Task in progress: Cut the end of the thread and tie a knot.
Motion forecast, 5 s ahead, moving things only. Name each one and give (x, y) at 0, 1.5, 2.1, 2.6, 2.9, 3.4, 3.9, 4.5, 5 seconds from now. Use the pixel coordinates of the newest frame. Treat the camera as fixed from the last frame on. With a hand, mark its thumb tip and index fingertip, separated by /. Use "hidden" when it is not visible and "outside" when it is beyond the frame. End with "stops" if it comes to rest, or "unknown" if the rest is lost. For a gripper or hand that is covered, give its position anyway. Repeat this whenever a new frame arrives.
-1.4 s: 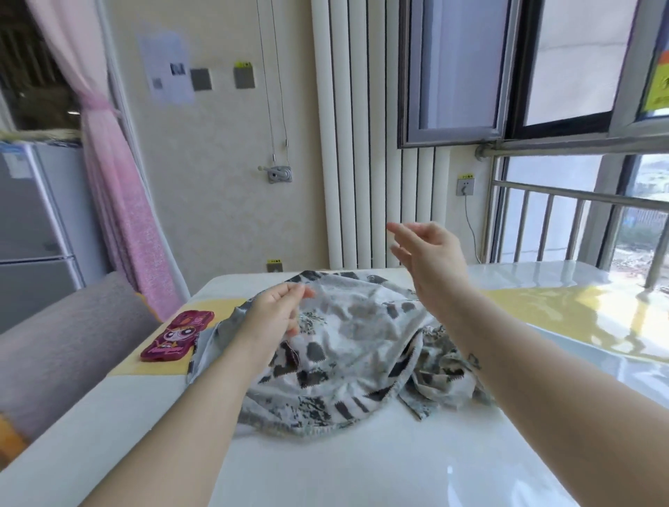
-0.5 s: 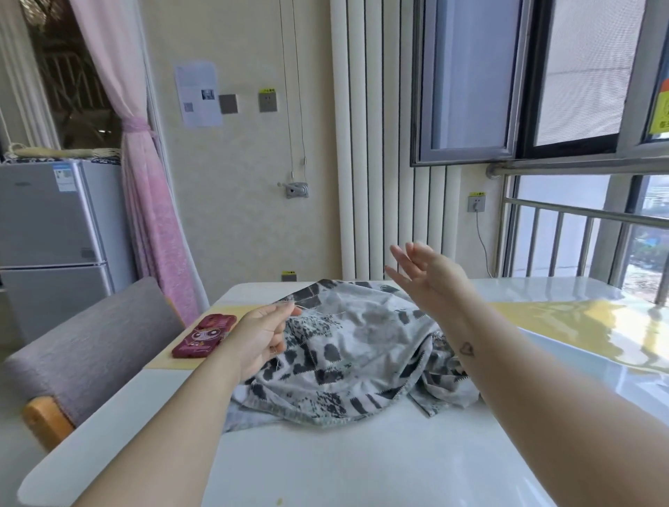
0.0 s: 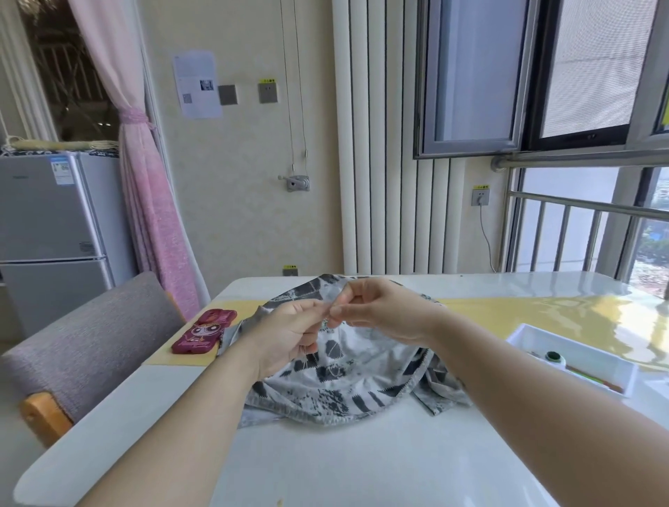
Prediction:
needle with white thread: (331, 329) (351, 319) (377, 284) (354, 319) (382, 324) (382, 308) (370, 280) (372, 331) (367, 337)
left hand: (335, 300)/(337, 318) (336, 369)/(340, 358) (320, 382)/(326, 383) (256, 353)/(268, 353) (290, 330)/(299, 321) (378, 280)/(387, 277) (367, 273)/(372, 270) (383, 294)/(390, 287) (367, 304)/(379, 312)
right hand: (328, 314)/(333, 316) (365, 233)/(370, 234) (378, 209)/(379, 210) (369, 276)/(371, 277) (367, 280)/(371, 283) (379, 278)/(386, 282) (369, 279)/(376, 284) (360, 294)/(368, 294) (369, 302)/(360, 303)

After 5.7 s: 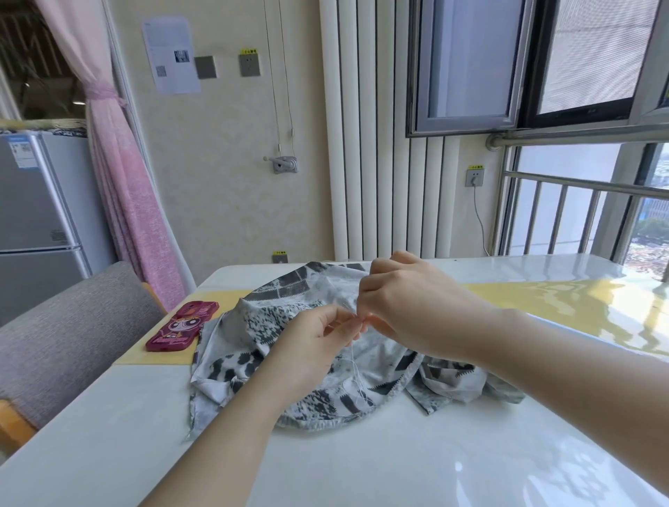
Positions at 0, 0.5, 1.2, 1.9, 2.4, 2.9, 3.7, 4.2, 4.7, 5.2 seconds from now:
needle with white thread: (354, 353) (365, 338) (355, 323) (358, 337) (360, 351) (364, 332) (360, 325) (355, 325) (362, 322) (365, 325)
left hand: (367, 317)/(370, 329) (367, 328)/(371, 342) (360, 327)/(368, 335) (360, 332)/(363, 343) (364, 346)/(362, 360) (360, 323)/(366, 332) (350, 315)/(356, 321) (353, 315)/(360, 323) (360, 322)/(364, 323) (360, 337)/(367, 338)
right hand: (361, 318)/(363, 324) (374, 335)/(373, 337) (363, 321)/(357, 336) (360, 332)/(361, 334) (365, 345)/(359, 349) (364, 337)/(375, 333) (363, 318)/(363, 320) (351, 327)/(360, 333) (362, 317)/(363, 322) (366, 316)/(368, 323)

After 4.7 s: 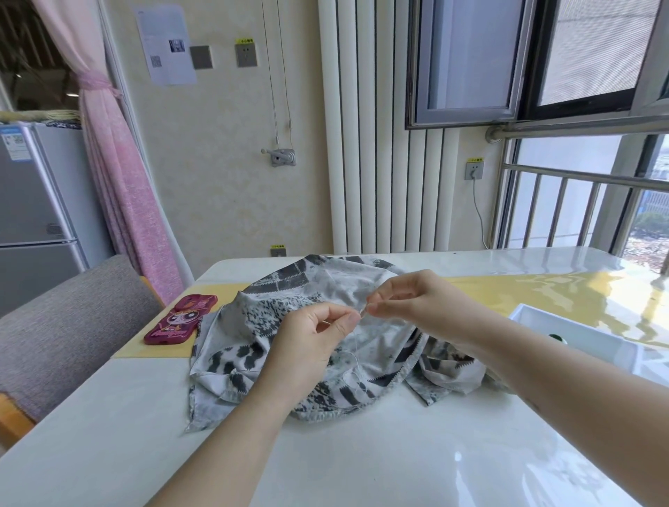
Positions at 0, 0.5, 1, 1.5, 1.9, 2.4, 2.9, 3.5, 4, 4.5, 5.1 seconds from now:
left hand: (360, 313)/(364, 314) (360, 328)/(367, 329) (361, 320)/(366, 325) (353, 306)/(357, 305) (349, 296)/(358, 298) (354, 300)/(358, 301) (358, 313)/(361, 310) (360, 312)/(364, 311) (361, 302)/(363, 301) (355, 295)/(354, 296) (363, 320)/(365, 321)
right hand: (362, 308)/(364, 313) (366, 307)/(368, 314) (380, 293)/(377, 290) (355, 330)/(356, 335) (355, 336)/(364, 340) (370, 310)/(366, 292) (361, 310)/(359, 310) (365, 296)/(364, 301) (350, 332)/(341, 328) (359, 328)/(360, 331) (368, 318)/(359, 310)

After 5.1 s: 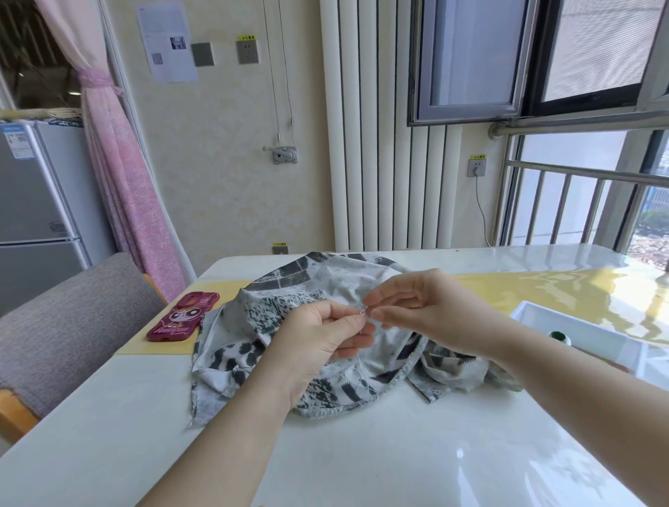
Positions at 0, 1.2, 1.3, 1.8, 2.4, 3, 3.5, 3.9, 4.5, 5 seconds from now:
needle with white thread: (364, 312) (370, 314) (370, 308) (359, 315) (358, 320) (370, 321) (375, 324) (398, 299) (354, 296) (362, 266)
left hand: (365, 317)/(366, 318) (371, 321)/(374, 319) (371, 315)/(371, 316) (358, 302)/(358, 305) (350, 290)/(343, 295) (358, 319)/(362, 324) (362, 321)/(365, 326) (397, 318)/(409, 338) (257, 272)/(269, 282) (274, 240)/(291, 256)
right hand: (370, 315)/(361, 307) (376, 298)/(365, 295) (375, 308)/(360, 306) (358, 329)/(367, 332) (359, 329)/(375, 334) (372, 331)/(383, 337) (378, 327)/(388, 336) (408, 265)/(406, 268) (436, 305)/(444, 303) (448, 285)/(447, 293)

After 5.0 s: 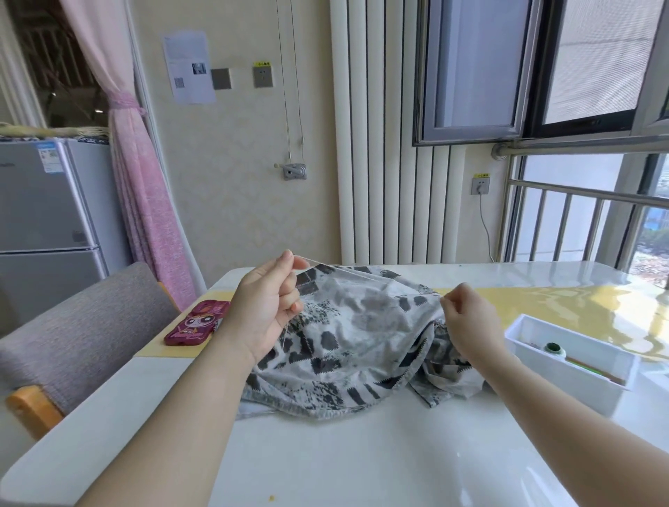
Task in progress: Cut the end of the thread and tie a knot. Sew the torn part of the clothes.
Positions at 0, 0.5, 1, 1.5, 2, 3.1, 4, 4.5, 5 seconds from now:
gray and black patterned garment: (348, 342) (348, 342) (348, 342) (348, 342) (348, 342) (348, 342) (348, 342) (348, 342) (383, 300)
needle with white thread: (368, 276) (385, 273) (404, 345) (398, 278) (422, 229) (450, 352) (456, 355) (486, 369) (486, 361)
left hand: (290, 251)/(305, 265) (306, 224)/(323, 236) (391, 280)/(388, 310) (362, 258)/(370, 284) (319, 208)/(335, 213) (446, 290)/(446, 318) (447, 308)/(452, 302) (429, 341)/(445, 349) (417, 340)/(399, 318)
right hand: (447, 296)/(447, 303) (483, 320)/(477, 323) (429, 265)/(422, 234) (423, 255)/(423, 274) (532, 246)/(520, 264) (432, 329)/(421, 313) (434, 326)/(433, 315) (468, 299)/(455, 303) (435, 312)/(440, 315)

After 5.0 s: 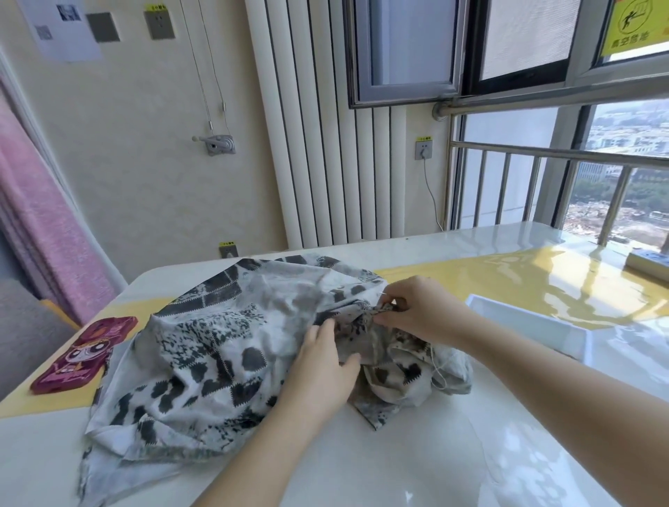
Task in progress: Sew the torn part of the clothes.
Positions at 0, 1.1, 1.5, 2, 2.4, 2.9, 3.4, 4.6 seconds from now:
gray and black patterned garment: (267, 350) (247, 373) (265, 356) (249, 384) (228, 387) (250, 374) (244, 378) (271, 400)
left hand: (357, 347)/(336, 319) (283, 355)/(264, 367) (175, 325)/(195, 325) (164, 447)/(187, 436) (332, 387)/(332, 378) (364, 383)/(367, 378) (367, 362)/(372, 371) (160, 379)/(159, 373)
right hand: (374, 312)/(381, 315) (347, 256)/(361, 261) (383, 209)/(392, 225) (356, 365)/(379, 361) (367, 386)/(380, 378) (371, 390)/(374, 369) (361, 384)/(357, 363) (219, 394)/(215, 359)

